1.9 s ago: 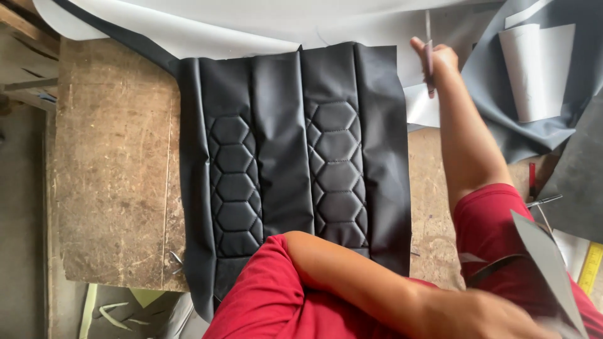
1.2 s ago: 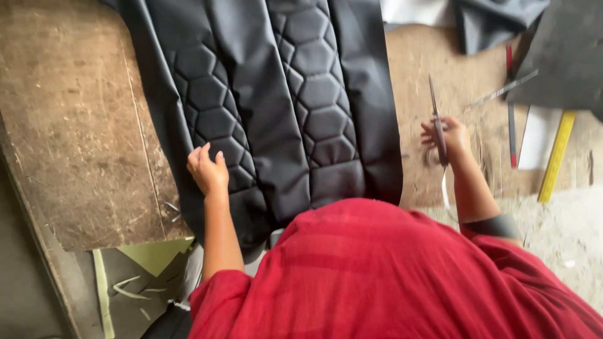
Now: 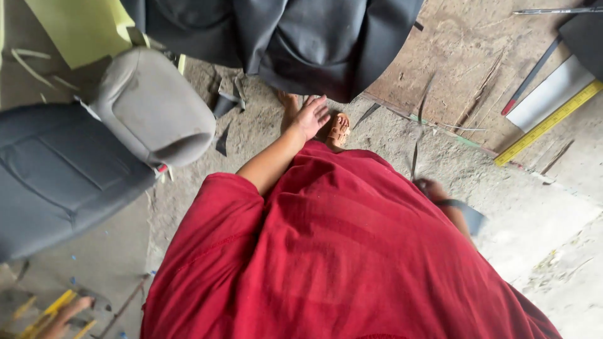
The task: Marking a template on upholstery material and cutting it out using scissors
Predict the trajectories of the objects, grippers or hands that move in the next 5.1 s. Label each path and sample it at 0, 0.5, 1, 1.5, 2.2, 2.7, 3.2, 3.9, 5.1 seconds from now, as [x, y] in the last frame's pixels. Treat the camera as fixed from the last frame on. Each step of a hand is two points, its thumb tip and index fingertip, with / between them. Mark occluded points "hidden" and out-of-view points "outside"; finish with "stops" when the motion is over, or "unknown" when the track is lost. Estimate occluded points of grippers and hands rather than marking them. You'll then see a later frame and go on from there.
large scissors with dark handles: [433, 148] [438, 190] [400, 123] [383, 99] [380, 99] [382, 102] [375, 107] [360, 128] [319, 142]
black quilted seat cover: [292, 38] [316, 55] [322, 59] [330, 57] [332, 61] [334, 63] [337, 63] [341, 66] [330, 69]
long thin vinyl offcut with a wide end: [465, 217] [349, 141] [349, 141] [349, 141] hidden hidden hidden hidden hidden
left hand: [327, 93]/[316, 93] [317, 108]/[315, 111] [337, 112]/[334, 114] [335, 118]/[332, 118] [337, 123]/[338, 124] [338, 122]/[338, 123] [343, 121]/[343, 123] [349, 132]/[346, 132] [334, 168]/[331, 165]
right hand: [411, 181]/[411, 171] [422, 181]/[422, 174] [404, 143]/[402, 128] [388, 120]/[380, 106] [389, 118]/[387, 108] [388, 121]/[388, 109] [376, 128]/[378, 114] [354, 142]/[362, 131] [311, 148]/[323, 151]

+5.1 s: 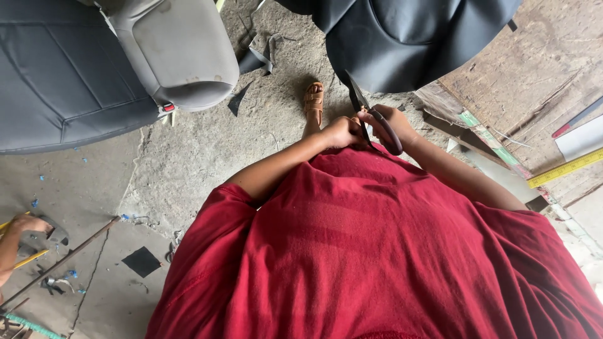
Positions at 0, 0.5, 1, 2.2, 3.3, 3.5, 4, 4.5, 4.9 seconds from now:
large scissors with dark handles: [367, 109] [357, 97] [349, 95] [347, 48] [347, 19] [347, 11] [356, 2] outside outside
black quilted seat cover: [400, 38] [399, 37] [366, 14] outside outside outside outside outside outside
left hand: [369, 143]/[366, 140] [354, 148]/[349, 143] [332, 48]/[329, 56] [331, 66]/[326, 65] [322, 12]/[309, 13] [323, 21]/[314, 23] [319, 21]/[314, 23] [311, 19]/[313, 25] [311, 10]/[300, 13]
right hand: [359, 113]/[367, 121] [346, 94]/[348, 107] [340, 88]/[337, 102] [336, 39]/[335, 57] [339, 14]/[330, 32] [339, 4]/[331, 22] [350, 0]/[342, 21] outside/[369, 10] outside

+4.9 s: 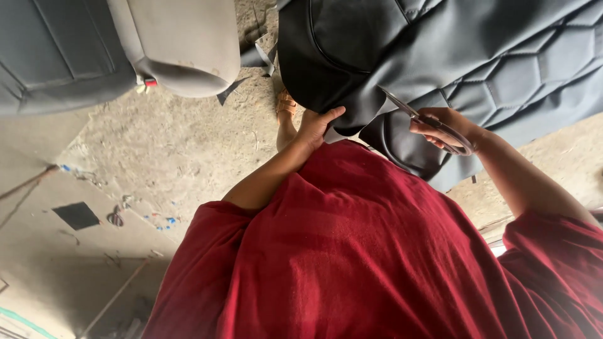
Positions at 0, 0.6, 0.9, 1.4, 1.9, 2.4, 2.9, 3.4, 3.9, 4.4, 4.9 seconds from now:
large scissors with dark handles: [417, 117] [411, 102] [417, 95] [408, 96] [408, 101] [410, 104] [410, 108] [413, 103] [413, 97] [398, 98] [396, 97]
black quilted seat cover: [433, 66] [445, 54] [444, 44] [426, 51] [438, 53] [441, 55] [441, 55] [438, 52] [437, 49] [431, 49] [432, 49]
curved black vinyl offcut with gray backing: [344, 127] [357, 128] [358, 125] [351, 132] stops
left hand: [348, 107]/[335, 93] [353, 117]/[341, 104] [348, 119]/[340, 110] [343, 123]/[338, 109] [346, 121]/[342, 112] [346, 120]/[342, 113] [345, 120]/[342, 114] [343, 121]/[340, 115] [343, 123]/[341, 112] [349, 126]/[346, 115] [349, 127]/[346, 115]
right hand: [409, 130]/[420, 134] [406, 112]/[413, 118] [413, 113]/[417, 107] [408, 105]/[417, 117] [405, 111]/[411, 117] [407, 116]/[414, 118] [407, 118]/[412, 123] [412, 119]/[414, 114] [412, 113]/[420, 114] [394, 112]/[403, 114] [396, 117]/[404, 112]

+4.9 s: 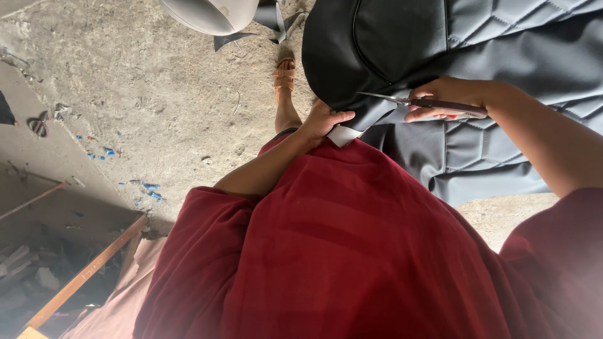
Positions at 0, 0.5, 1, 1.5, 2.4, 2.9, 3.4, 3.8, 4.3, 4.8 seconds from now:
large scissors with dark handles: [415, 102] [406, 98] [391, 101] [377, 102] [359, 109] [336, 106] [317, 108] [301, 103] [285, 91] [278, 77]
black quilted seat cover: [462, 72] [463, 66] [465, 66] [466, 68] [459, 77] [456, 86] [430, 94] [415, 105] [401, 113] [391, 123]
curved black vinyl offcut with gray backing: [358, 122] [361, 123] [363, 124] [362, 127] [352, 127] [335, 127] [314, 132] [301, 129] [289, 124] [283, 120]
left hand: [356, 115]/[356, 102] [357, 114]/[351, 105] [359, 116]/[354, 111] [358, 121]/[357, 112] [328, 94]/[323, 95] [321, 104]/[315, 103] [300, 109]/[297, 105] [286, 109]/[284, 104] [265, 107]/[262, 101] [253, 108]/[251, 102]
right hand: [407, 121]/[415, 120] [401, 119]/[407, 112] [387, 118]/[393, 113] [371, 118]/[380, 112] [349, 122]/[358, 113] [325, 117]/[335, 117] [302, 108]/[312, 114] [285, 98]/[295, 108] [263, 78]/[274, 92] [264, 59]/[271, 75]

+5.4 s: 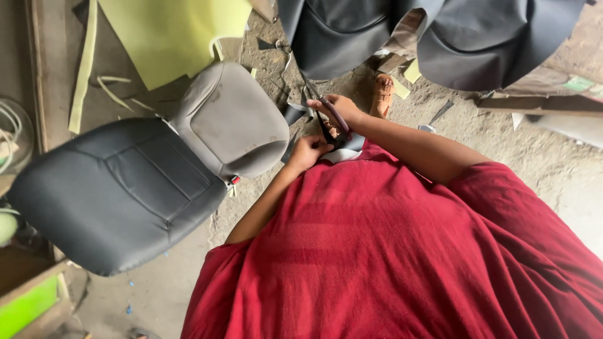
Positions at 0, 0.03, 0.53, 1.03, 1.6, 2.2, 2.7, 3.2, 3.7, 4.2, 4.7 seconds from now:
large scissors with dark handles: [322, 102] [322, 100] [447, 71] [565, 10] outside outside outside [593, 62] [539, 115] [520, 109] [515, 88]
black quilted seat cover: [429, 28] [427, 27] [422, 2] outside outside outside outside outside outside outside outside
curved black vinyl offcut with gray backing: [344, 151] [344, 150] [345, 135] [361, 93] [361, 93] [361, 93] hidden hidden hidden hidden hidden
left hand: [335, 147]/[329, 146] [336, 148]/[330, 147] [350, 119]/[351, 114] outside outside outside outside outside [525, 23]/[542, 4] [538, 26]/[566, 3] [517, 62]/[531, 62]
right hand: [308, 101]/[321, 110] [308, 102]/[322, 110] [452, 71]/[451, 65] outside outside unknown

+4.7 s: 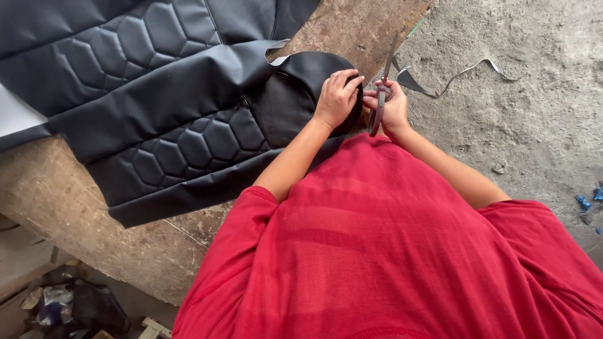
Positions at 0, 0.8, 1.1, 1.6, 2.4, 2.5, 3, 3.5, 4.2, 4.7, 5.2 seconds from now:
large scissors with dark handles: [383, 90] [381, 81] [384, 77] [382, 85] [390, 83] [395, 75] [430, 57] outside outside hidden hidden
black quilted seat cover: [174, 99] [175, 97] [177, 96] [173, 98] [170, 102] [171, 101] [173, 95] [175, 97] [183, 102] [221, 96] [247, 114]
left hand: [359, 87]/[364, 76] [362, 88]/[362, 73] [362, 87]/[361, 76] [353, 85]/[354, 83] [356, 112]/[353, 115] [359, 126]/[354, 130] outside outside outside [274, 186]/[268, 204] [278, 216]/[287, 220]
right hand: [361, 96]/[376, 82] [361, 88]/[375, 72] [362, 89]/[376, 71] [366, 93]/[376, 74] [376, 97]/[386, 82] [376, 86]/[390, 71] [414, 66]/[426, 53] [386, 18]/outside [372, 12]/outside outside outside

